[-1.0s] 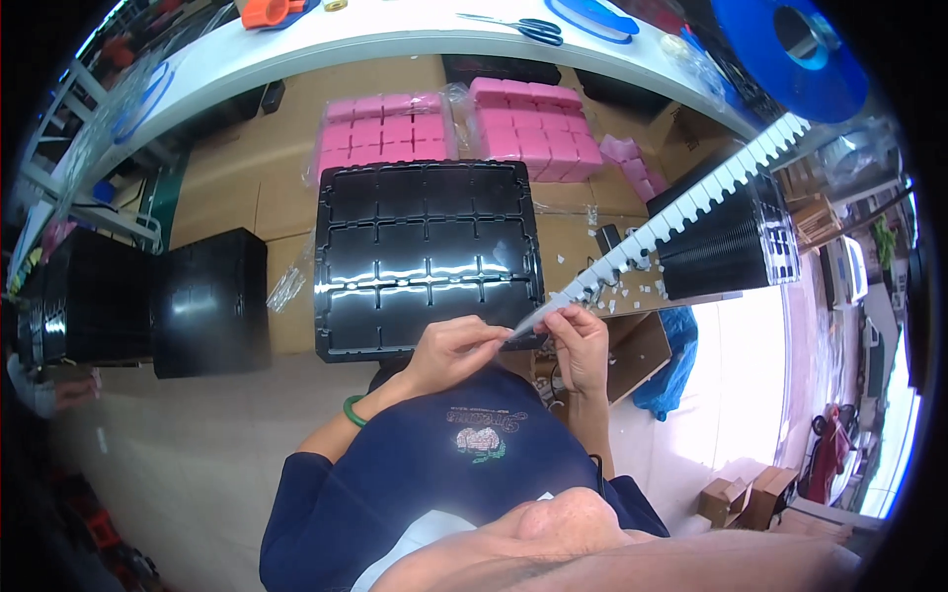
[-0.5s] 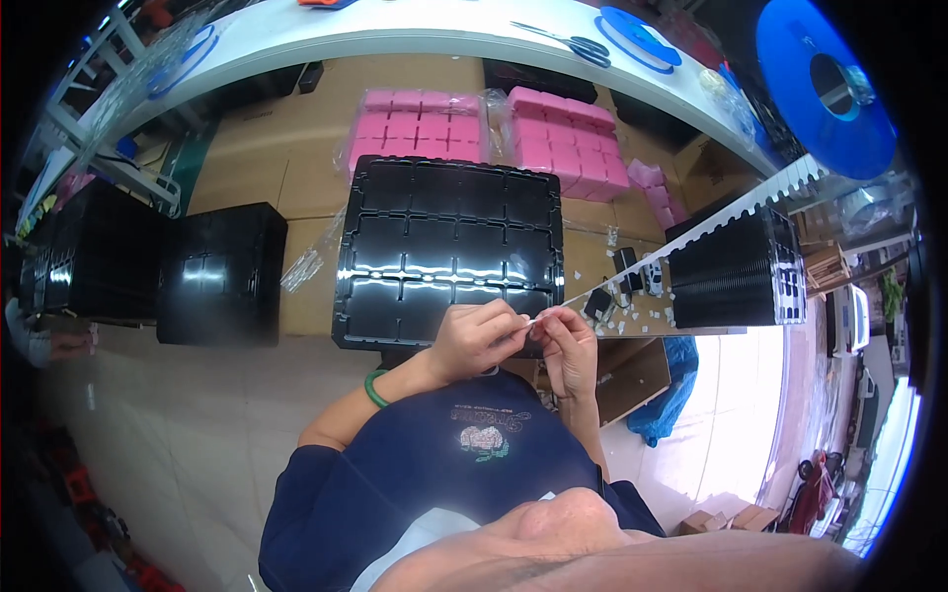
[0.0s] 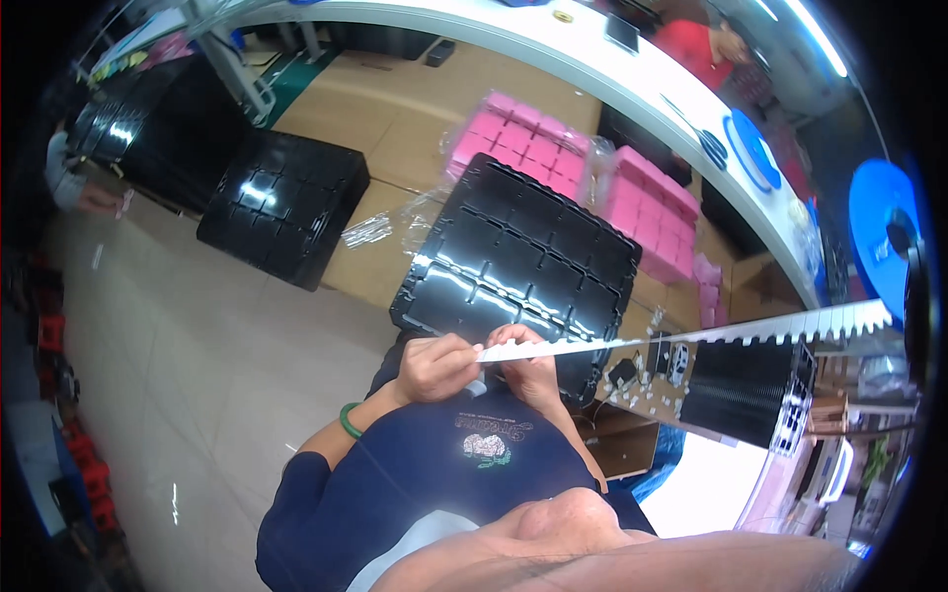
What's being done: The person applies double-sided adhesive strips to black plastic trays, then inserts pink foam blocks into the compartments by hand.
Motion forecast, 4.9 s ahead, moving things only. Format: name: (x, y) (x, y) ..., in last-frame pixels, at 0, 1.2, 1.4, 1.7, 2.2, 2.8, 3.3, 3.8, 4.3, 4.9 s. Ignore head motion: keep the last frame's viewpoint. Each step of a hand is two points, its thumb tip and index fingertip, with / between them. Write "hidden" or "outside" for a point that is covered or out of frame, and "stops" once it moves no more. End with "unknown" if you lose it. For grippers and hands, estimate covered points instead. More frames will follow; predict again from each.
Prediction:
long white notched adhesive strip: (696, 336) (647, 334) (656, 339) (685, 345) (690, 317) (717, 317) (733, 328) stops
small white adhesive tab: hidden (499, 187) (545, 243) hidden hidden hidden hidden hidden hidden hidden
small white adhesive tab: hidden hidden hidden hidden hidden (687, 423) (450, 320) (444, 311) (441, 316) (434, 318)
left hand: (475, 362)/(478, 352) (414, 333)/(409, 335) (433, 331)/(431, 328) (482, 341)/(495, 331) (499, 370)/(514, 360) (588, 443)/(614, 391) (447, 400)/(476, 403) (397, 372)/(427, 366) (365, 289)/(385, 293) (445, 204)/(452, 203)
right hand: (498, 352)/(500, 343) (508, 191)/(510, 190) (559, 250)/(562, 250) (653, 439)/(662, 430) (534, 375)/(529, 370) (680, 433)/(682, 427) (466, 320)/(470, 316) (456, 307)/(462, 305) (453, 318)/(457, 315) (447, 325)/(450, 323)

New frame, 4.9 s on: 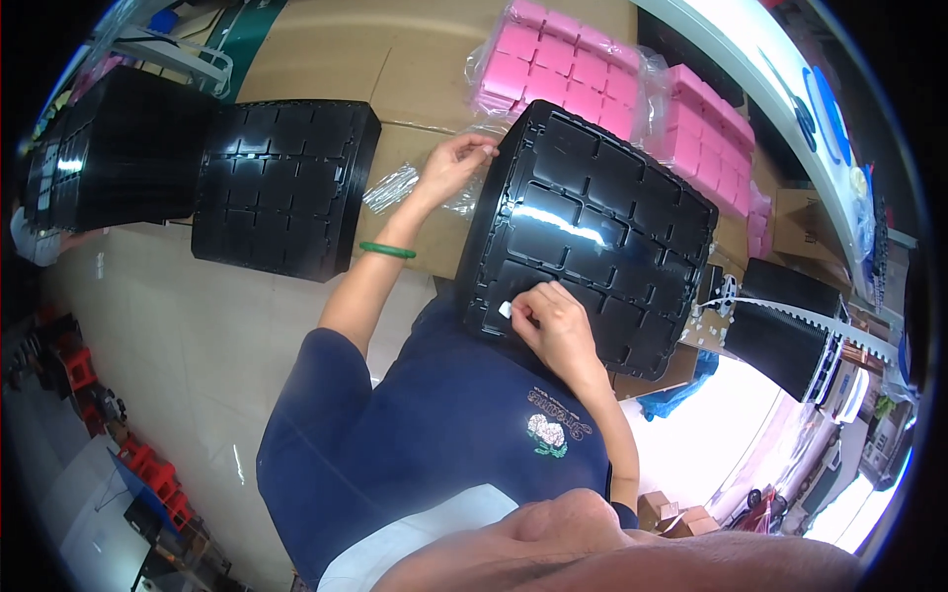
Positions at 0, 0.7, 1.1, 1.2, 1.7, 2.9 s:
left hand: (486, 151)/(493, 146) (440, 187)/(447, 183) (463, 191)/(469, 185) (476, 202)/(480, 187) (492, 226)/(483, 182) (512, 101)/(510, 99)
right hand: (520, 315)/(524, 314) (520, 313)/(524, 309) (521, 308)/(527, 305) (521, 305)/(526, 303) (519, 305)/(524, 302) (642, 425)/(644, 422)

